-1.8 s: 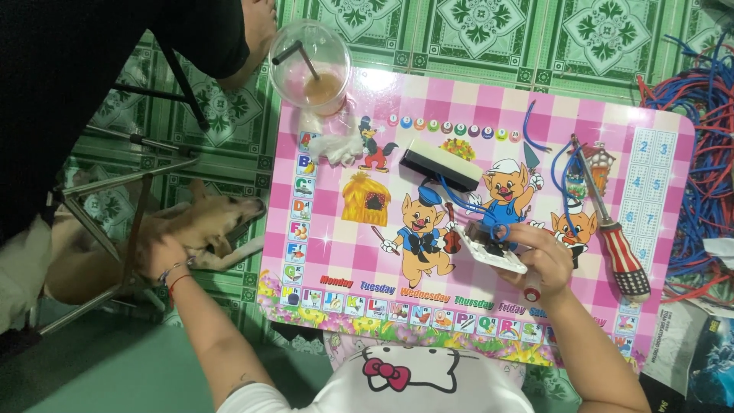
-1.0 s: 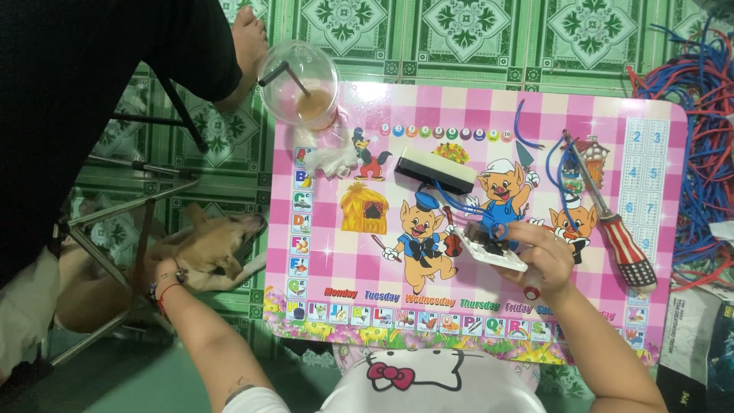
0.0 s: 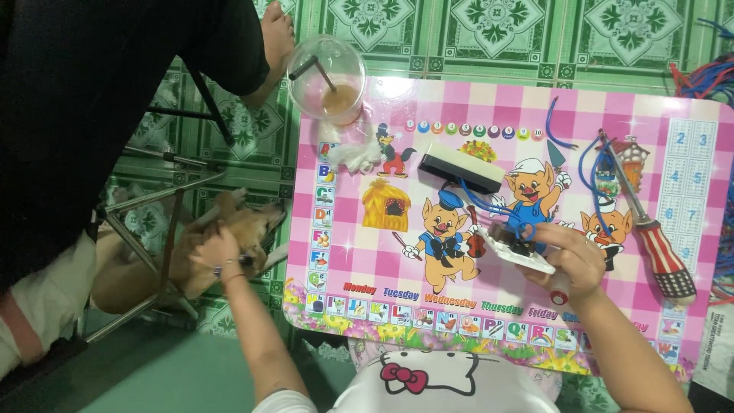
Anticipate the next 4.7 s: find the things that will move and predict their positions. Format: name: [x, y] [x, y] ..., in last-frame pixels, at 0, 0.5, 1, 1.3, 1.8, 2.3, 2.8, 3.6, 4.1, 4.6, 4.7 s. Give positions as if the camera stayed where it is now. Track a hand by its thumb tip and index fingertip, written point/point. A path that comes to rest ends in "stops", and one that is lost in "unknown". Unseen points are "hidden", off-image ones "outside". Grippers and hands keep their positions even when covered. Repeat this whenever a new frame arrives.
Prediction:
white electrical socket with blue wires: [518, 249] [517, 245] [518, 253] [513, 250] [507, 255] [515, 256] [508, 263] [502, 273] stops
clear-handled screwdriver with red cap: [559, 295] [558, 294] [554, 301] [549, 299] [541, 303] [555, 291] [561, 290] [532, 209] stops
left hand: [216, 219]/[217, 235] [241, 222]/[238, 232] [240, 213]/[232, 215] [244, 207]/[220, 206] [188, 213]/[208, 218] [420, 291]/[427, 257] [506, 279]/[513, 230] [499, 277]/[509, 249] stops
right hand: [520, 264]/[551, 265] [524, 261]/[552, 263] [518, 267]/[547, 273] [514, 267]/[542, 272] [511, 273]/[540, 269] [517, 270]/[546, 273] [516, 278]/[544, 275] [540, 221]/[545, 214] [550, 224]/[551, 214] [550, 217]/[550, 214] [551, 216]/[551, 213]

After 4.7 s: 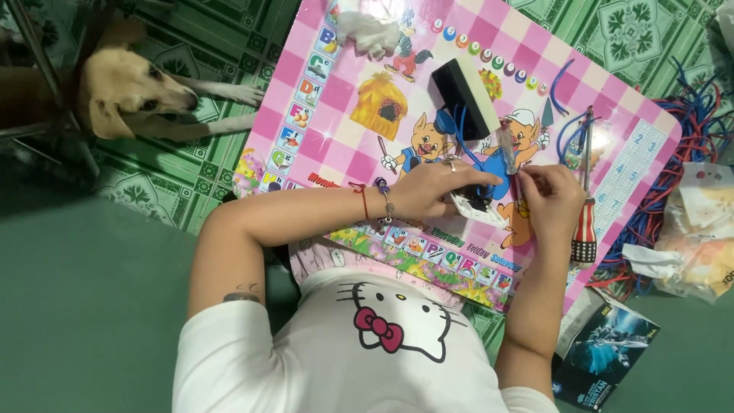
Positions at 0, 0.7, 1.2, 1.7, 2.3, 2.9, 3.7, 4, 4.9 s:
white electrical socket with blue wires: [478, 205] [478, 204] [468, 201] [470, 197] [472, 198] [474, 194] [479, 194] [479, 195] [480, 188]
left hand: [470, 210]/[494, 181] [468, 209]/[494, 178] [409, 221]/[445, 153] [123, 112]/[141, 104] [128, 102]/[141, 89] [131, 99]/[147, 75] [147, 109]/[146, 90] [132, 127]/[128, 98] [131, 105]/[134, 82]
right hand: [523, 170]/[526, 167] [532, 176]/[533, 176] [471, 231]/[478, 230] [487, 225]/[493, 225] [479, 223]/[483, 222] [490, 221]/[496, 219] [495, 220]/[500, 218] [496, 220]/[500, 217] [498, 213]/[502, 211]

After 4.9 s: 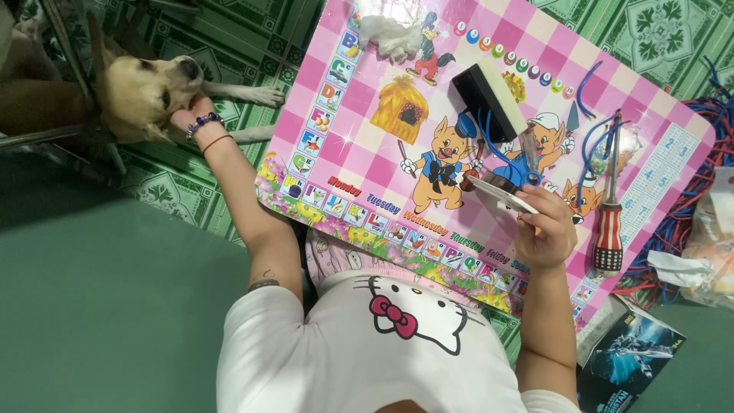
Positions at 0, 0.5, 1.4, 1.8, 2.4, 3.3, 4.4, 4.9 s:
white electrical socket with blue wires: [501, 192] [502, 190] [504, 195] [506, 196] [509, 208] [516, 204] [511, 209] [514, 211]
left hand: [156, 106]/[159, 83] [154, 105]/[163, 77] [136, 81]/[124, 63] [180, 82]/[149, 55] [437, 190]/[448, 149] [486, 198]/[521, 194] [483, 207]/[518, 184] [482, 206]/[516, 182]
right hand: [519, 219]/[524, 216] [519, 218]/[524, 216] [510, 219]/[522, 219] [520, 220]/[525, 221] [507, 237]/[508, 235] [539, 205]/[536, 205] [519, 207]/[519, 206] [522, 206]/[517, 203]

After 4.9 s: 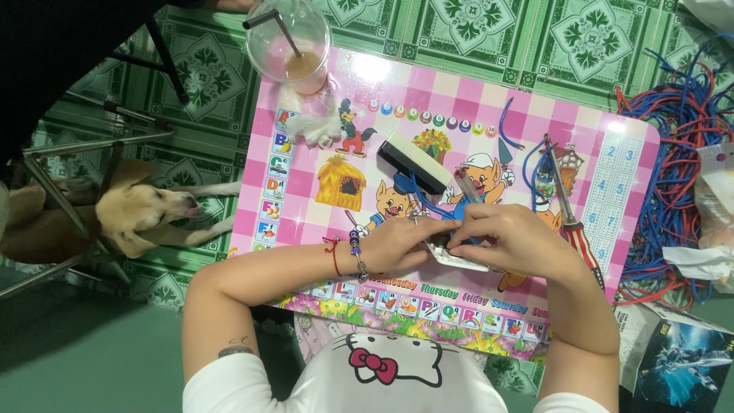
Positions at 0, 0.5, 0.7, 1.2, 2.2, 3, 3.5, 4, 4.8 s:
white electrical socket with blue wires: [456, 252] [455, 249] [455, 250] [454, 251] [448, 252] [445, 248] [442, 247] [437, 243] [447, 245]
clear-handled screwdriver with red cap: [469, 189] [469, 189] [469, 189] [469, 189] [469, 189] [530, 236] [507, 265] [505, 283] [665, 281]
right hand: [455, 249]/[451, 247] [453, 244]/[450, 239] [455, 246]/[451, 243] [458, 247]/[455, 245] [538, 183]/[536, 182] [499, 253]/[507, 230] [473, 259]/[488, 258] [479, 262]/[465, 257] [617, 268]/[615, 276]

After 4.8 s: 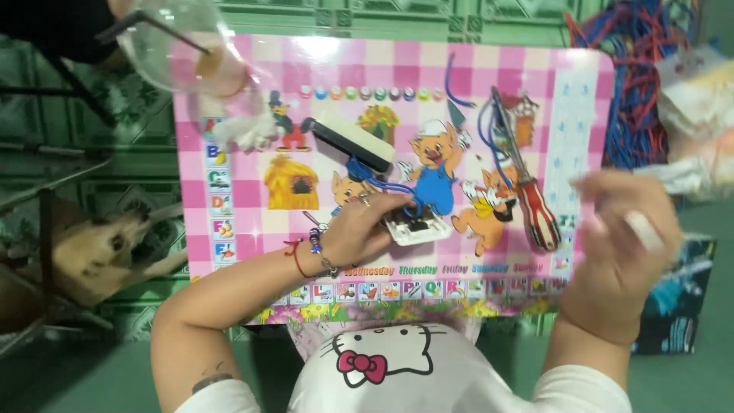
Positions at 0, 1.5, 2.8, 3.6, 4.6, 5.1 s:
white electrical socket with blue wires: [416, 226] [419, 211] [423, 215] [421, 214] [424, 217] [428, 216]
clear-handled screwdriver with red cap: [637, 224] [566, 255] [460, 219] [454, 223] stops
left hand: [401, 228]/[408, 200] [405, 220]/[412, 189] [410, 219]/[417, 187] stops
right hand: [587, 218]/[588, 224] [542, 268]/[554, 253] [459, 228]/[494, 236] [442, 245]/[459, 231] [457, 245]/[467, 254] [433, 250]/[480, 240]

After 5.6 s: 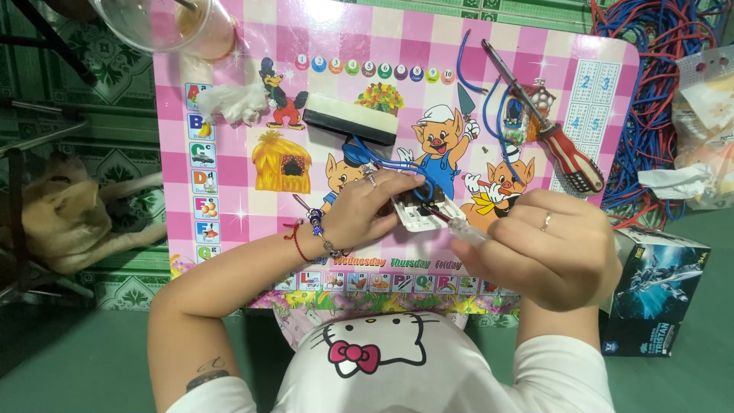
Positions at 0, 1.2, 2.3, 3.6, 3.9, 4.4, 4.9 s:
clear-handled screwdriver with red cap: [464, 229] [456, 236] [451, 240] [456, 251] [452, 264] [446, 263] [458, 253]
right hand: [454, 241]/[488, 246] [439, 261]/[467, 241] [471, 260]/[473, 253] [454, 252]/[470, 264] [453, 275]/[461, 294] [462, 279]/[458, 275] [459, 266]/[482, 274]

